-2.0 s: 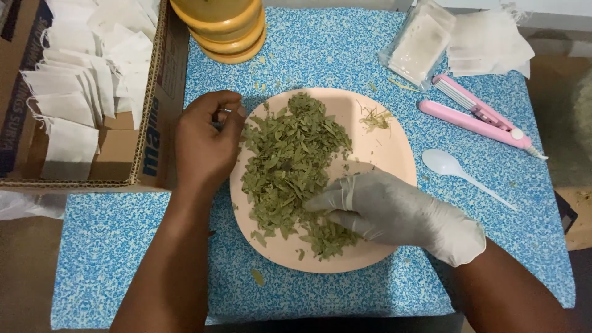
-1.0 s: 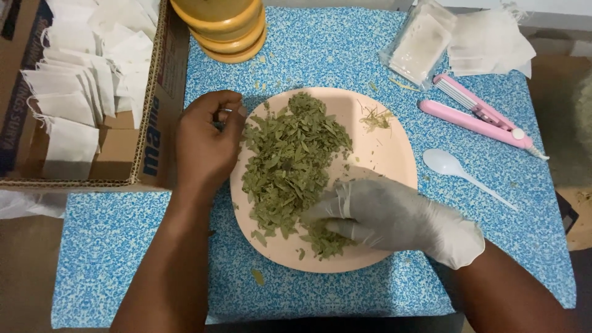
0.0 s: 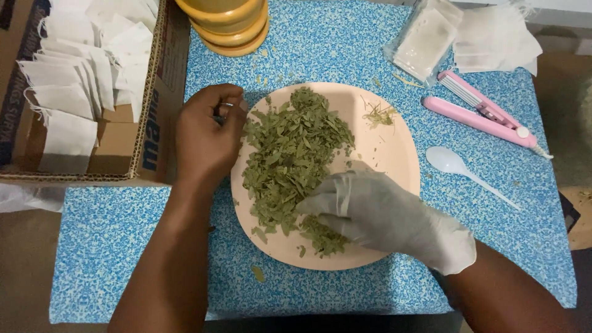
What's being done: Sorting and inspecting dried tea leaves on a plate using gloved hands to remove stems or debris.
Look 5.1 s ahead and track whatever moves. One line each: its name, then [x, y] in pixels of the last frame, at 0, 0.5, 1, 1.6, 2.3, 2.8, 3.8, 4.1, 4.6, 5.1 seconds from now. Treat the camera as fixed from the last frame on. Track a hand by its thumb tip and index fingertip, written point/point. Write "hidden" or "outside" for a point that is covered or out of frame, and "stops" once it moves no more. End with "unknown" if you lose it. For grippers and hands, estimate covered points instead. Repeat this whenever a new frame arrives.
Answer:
thin dried tea stem: hidden hidden hidden [318, 196] [318, 182] [317, 180] [314, 175] stops
left hand: [240, 102]/[242, 91] [237, 102]/[241, 91] [240, 103]/[242, 92] [288, 157]/[287, 143] [308, 185]/[312, 163] [308, 183]/[314, 177] [305, 175]/[309, 172] [287, 173]/[303, 170] [311, 180]/[313, 179] [312, 181]/[314, 174]
right hand: [319, 219]/[298, 210] [324, 212]/[293, 212] [321, 210]/[295, 213] [339, 198]/[318, 198] [329, 188]/[323, 146] [325, 187]/[326, 149] [326, 183]/[320, 156] [331, 175]/[327, 148] [325, 180]/[320, 152] [324, 181]/[319, 151]

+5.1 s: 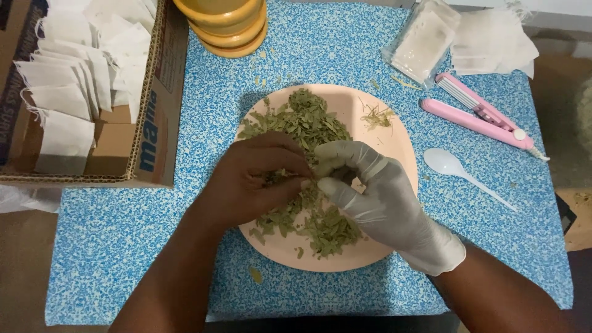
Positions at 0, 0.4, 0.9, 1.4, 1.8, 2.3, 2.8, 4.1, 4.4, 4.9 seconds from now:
thin dried tea stem: [314, 176] [358, 138] [392, 115] [381, 118] hidden hidden hidden hidden hidden hidden
thin dried tea stem: hidden hidden hidden hidden hidden hidden hidden [299, 180] [301, 184] [312, 175]
left hand: [310, 182]/[312, 176] [286, 154]/[288, 149] [259, 122]/[262, 106] [250, 122]/[259, 101] [243, 119]/[253, 99] [241, 112]/[245, 92] [239, 111]/[244, 92] [251, 117]/[259, 98] [252, 120]/[262, 100] [282, 142]/[293, 131]
right hand: [322, 183]/[317, 152] [361, 147]/[349, 121] [408, 118]/[402, 84] [415, 105]/[415, 76] [318, 177]/[304, 162] [294, 204]/[283, 194] [290, 201]/[290, 198] [299, 184]/[294, 162] [300, 186]/[299, 176] [314, 177]/[314, 165]

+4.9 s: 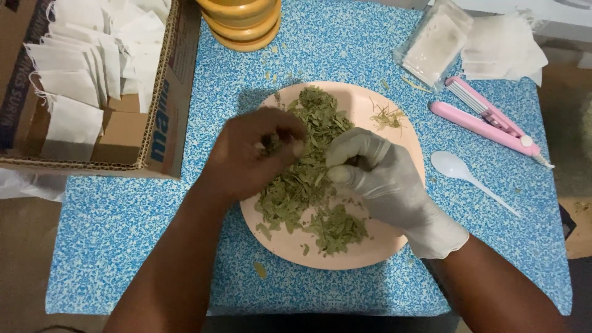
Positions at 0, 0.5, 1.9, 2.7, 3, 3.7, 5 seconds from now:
thin dried tea stem: [323, 171] [324, 170] [405, 111] hidden hidden hidden hidden
left hand: [297, 137]/[308, 126] [317, 170]/[326, 160] [271, 110]/[272, 95] [266, 109]/[269, 93] [266, 108]/[269, 92] [260, 105]/[265, 89] [260, 104]/[264, 91]
right hand: [325, 174]/[325, 161] [327, 165]/[330, 158] [417, 105]/[425, 79] [379, 120]/[385, 144] [316, 187]/[302, 170] [311, 181]/[295, 171] [308, 192]/[297, 176]

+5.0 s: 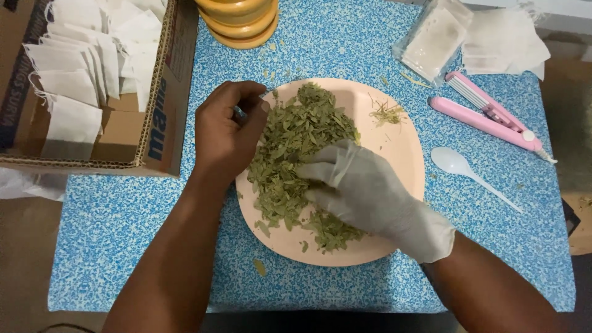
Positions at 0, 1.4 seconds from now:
right hand: [306, 189]/[295, 173] [332, 160]/[331, 152]

